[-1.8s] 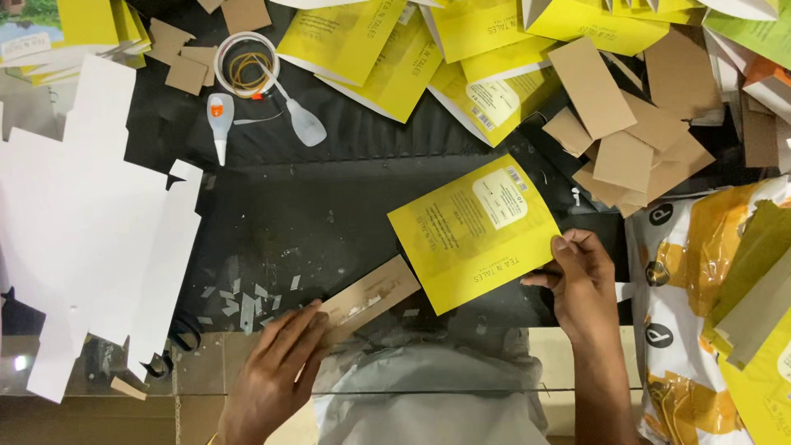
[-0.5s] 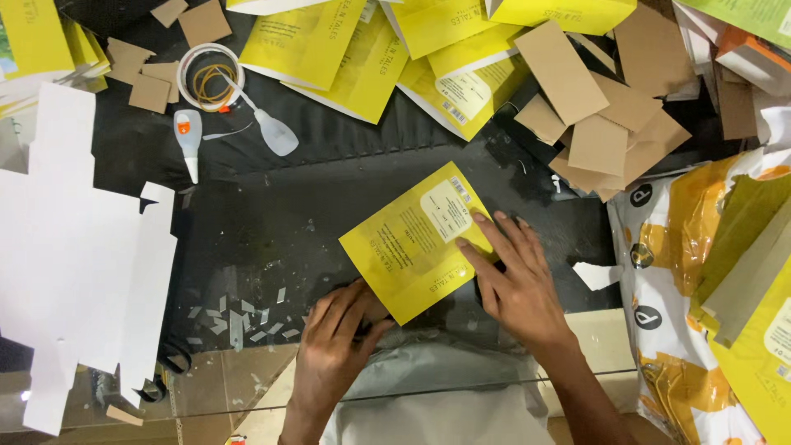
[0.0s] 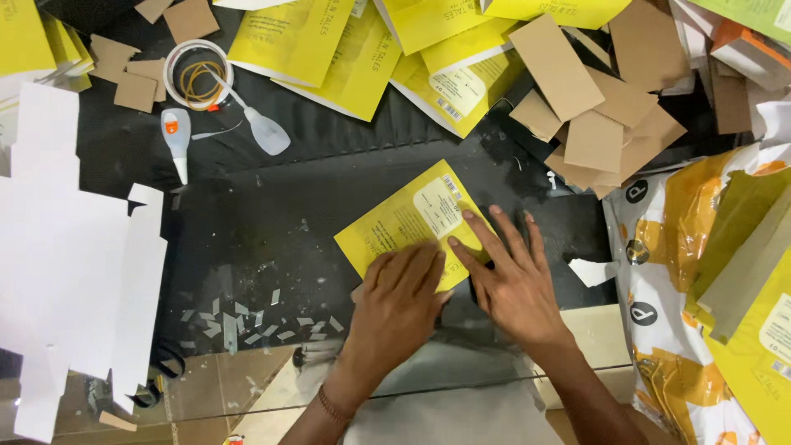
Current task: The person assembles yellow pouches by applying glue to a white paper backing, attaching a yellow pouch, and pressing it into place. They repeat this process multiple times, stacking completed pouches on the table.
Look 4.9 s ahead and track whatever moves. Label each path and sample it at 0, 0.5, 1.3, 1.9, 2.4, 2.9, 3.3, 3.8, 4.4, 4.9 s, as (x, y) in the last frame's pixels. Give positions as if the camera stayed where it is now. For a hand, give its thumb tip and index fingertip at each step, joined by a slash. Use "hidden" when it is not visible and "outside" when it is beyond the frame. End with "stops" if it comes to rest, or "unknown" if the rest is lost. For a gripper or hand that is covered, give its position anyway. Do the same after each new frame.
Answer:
folded yellow tea pouch: (415, 237) (421, 234) (426, 238) (428, 240) (430, 256) (423, 243) (540, 180) (525, 100) outside outside
long brown cardboard strip: hidden hidden hidden (370, 306) (370, 306) (364, 299) (340, 280) (362, 281) stops
yellow printed pouch sheet with white back: (758, 324) (758, 324) (758, 324) (758, 324) (758, 324) (758, 324) (758, 324) (758, 324) outside outside
left hand: (447, 289)/(439, 258) (448, 276)/(443, 252) (462, 275)/(459, 240) (470, 277)/(465, 238) (348, 272)/(343, 247) (376, 311)/(351, 272) (315, 306)/(302, 264) (393, 89)/(399, 80) outside (408, 6)/(402, 67)
right hand: (475, 265)/(451, 242) (472, 257)/(469, 233) (472, 254)/(493, 226) (476, 256)/(495, 227) (496, 246)/(501, 243) (501, 234)/(500, 241) (656, 213)/(663, 214) (684, 319)/(739, 282) (696, 336)/(718, 292) outside

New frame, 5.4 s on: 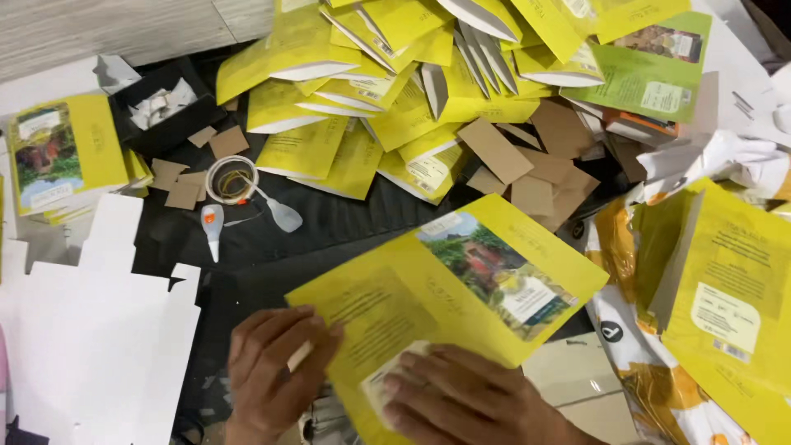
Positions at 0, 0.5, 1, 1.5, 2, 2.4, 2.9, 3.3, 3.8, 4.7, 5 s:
long brown cardboard strip: (367, 320) (367, 320) (367, 320) (313, 373) (296, 443) (401, 291) (418, 291) (412, 293) (410, 297) (402, 307) (402, 307)
yellow printed pouch sheet with white back: (439, 309) (389, 318) (380, 317) (385, 293) (399, 279) (373, 281) (363, 280) (361, 280) (362, 282) (362, 284) (364, 327)
left hand: (331, 356)/(334, 333) (262, 343)/(268, 354) (332, 360)/(325, 331) (322, 390)/(297, 351) (317, 442)/outside (397, 346)/(386, 309) (410, 340)/(404, 306) (407, 343)/(402, 303) (398, 344)/(396, 310) (442, 366)/(415, 311) (340, 287)/(334, 280)
right hand: (394, 432)/(390, 408) (541, 315)/(528, 266) (444, 299)/(443, 238) (463, 294)/(461, 243) (481, 299)/(493, 239) (457, 302)/(471, 241) (442, 292)/(432, 249) (427, 297)/(422, 254) (423, 300)/(418, 255) (420, 284)/(413, 242) (416, 331)/(407, 275)

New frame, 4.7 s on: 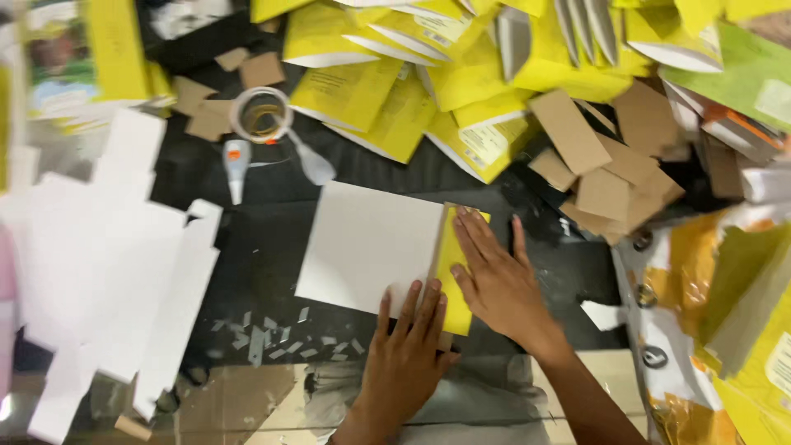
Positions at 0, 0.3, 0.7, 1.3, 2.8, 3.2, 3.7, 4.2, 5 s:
yellow printed pouch sheet with white back: (392, 256) (387, 301) (388, 330) (391, 293) (384, 280) (384, 280) (383, 281) (384, 281) (382, 287)
translucent glue bottle with long nozzle: (314, 164) (314, 164) (282, 153) (364, 252) (373, 293) (374, 294) (370, 286) (376, 295) (361, 273)
left hand: (462, 355)/(444, 295) (369, 256)/(362, 246) (295, 145)/(271, 156) (370, 266)/(363, 235) (392, 299)/(390, 289) (395, 302)/(392, 293) (388, 291)/(385, 283) (397, 304)/(391, 291) (378, 274)/(372, 267)
right hand: (455, 267)/(455, 220) (441, 316)/(443, 255) (442, 348)/(446, 304) (447, 301)/(441, 263) (454, 317)/(442, 264) (454, 316)/(442, 265) (455, 318)/(440, 265) (455, 316)/(440, 265) (455, 321)/(440, 276)

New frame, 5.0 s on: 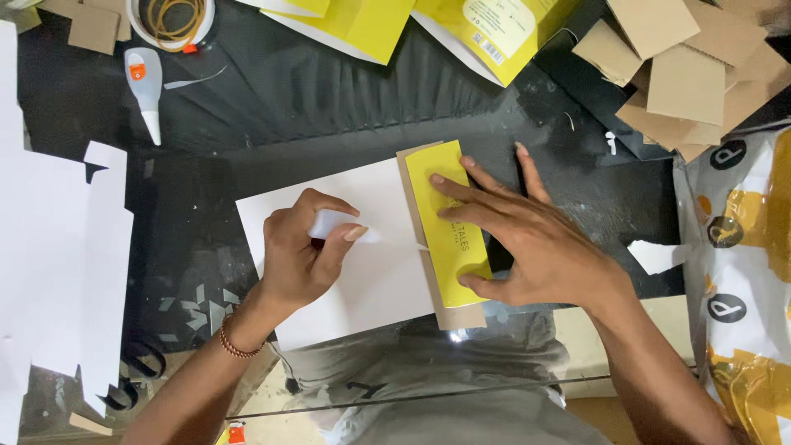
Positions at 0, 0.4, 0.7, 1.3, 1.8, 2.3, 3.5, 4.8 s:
yellow printed pouch sheet with white back: (367, 242) (368, 247) (368, 258) (368, 263) (368, 272) (368, 277) (369, 284) (358, 326)
translucent glue bottle with long nozzle: (336, 226) (329, 219) (325, 213) (328, 223) (312, 210) (301, 201) (248, 147) (238, 150)
left hand: (357, 227)/(351, 217) (349, 217)/(342, 209) (345, 211)/(337, 206) (349, 223)/(342, 214) (331, 205)/(321, 203) (314, 193)/(310, 192) (235, 143)/(243, 148) (236, 155)/(156, 112)
right hand: (464, 278)/(443, 221) (458, 265)/(463, 254) (457, 270)/(461, 261) (457, 274)/(460, 263) (457, 277)/(460, 269) (458, 281)/(459, 271) (457, 282)/(462, 268) (446, 320)/(438, 303)

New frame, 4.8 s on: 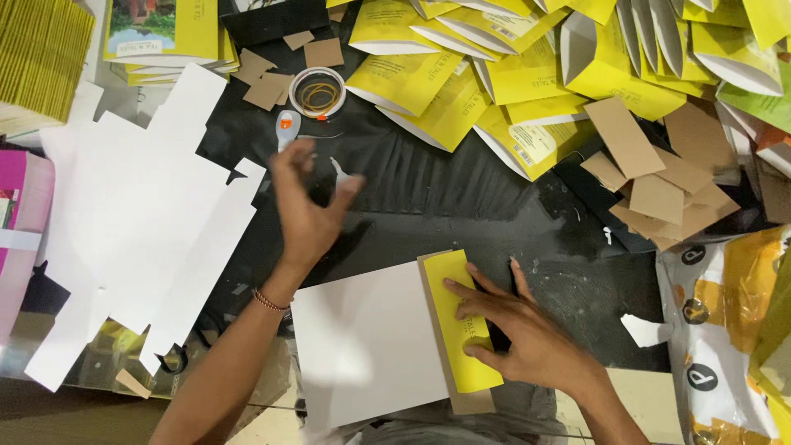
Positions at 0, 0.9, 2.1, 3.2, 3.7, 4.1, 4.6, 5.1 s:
long brown cardboard strip: (442, 334) (442, 334) (443, 348) stops
left hand: (350, 184)/(311, 147) (401, 274)/(416, 267) (403, 278)/(421, 270) (399, 279)/(418, 268) (404, 280)/(420, 269) stops
right hand: (468, 349)/(464, 329) (464, 363)/(457, 315) (461, 362)/(448, 296) (462, 362)/(444, 298) (461, 360)/(449, 316) (461, 360)/(461, 333) stops

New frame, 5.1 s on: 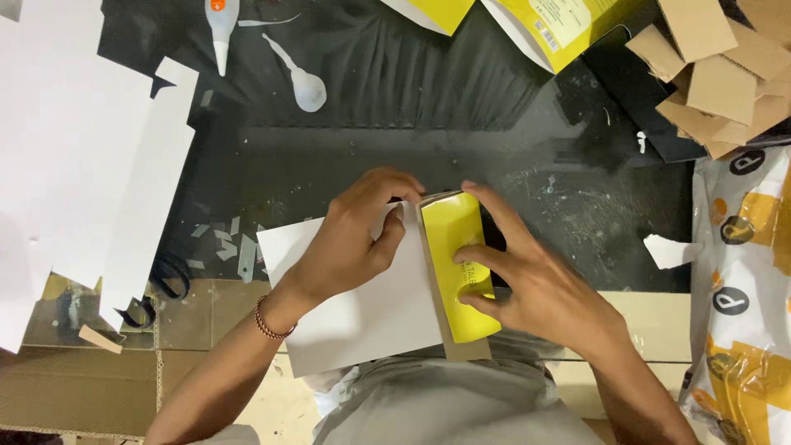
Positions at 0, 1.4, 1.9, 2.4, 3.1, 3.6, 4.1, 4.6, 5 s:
long brown cardboard strip: (436, 279) (478, 288) (472, 286) (472, 284) (450, 253) (436, 236) stops
yellow printed pouch sheet with white back: (379, 283) (384, 260) (379, 256) (378, 250) (381, 234) (381, 233) (379, 236) (373, 251) (370, 269)
left hand: (396, 212)/(416, 201) (400, 199)/(429, 187) (395, 195)/(428, 186) (397, 188)/(432, 182) (401, 162)/(422, 151) (372, 191)/(374, 154) (294, 331)/(260, 392) (279, 344)/(316, 364) (297, 346)/(323, 374)
right hand: (462, 296)/(462, 264) (461, 279)/(468, 255) (460, 274)/(469, 249) (461, 266)/(473, 247) (459, 260)/(459, 217) (457, 262)/(453, 210) (460, 285)/(452, 211) (455, 292)/(457, 258) (457, 307)/(458, 276)

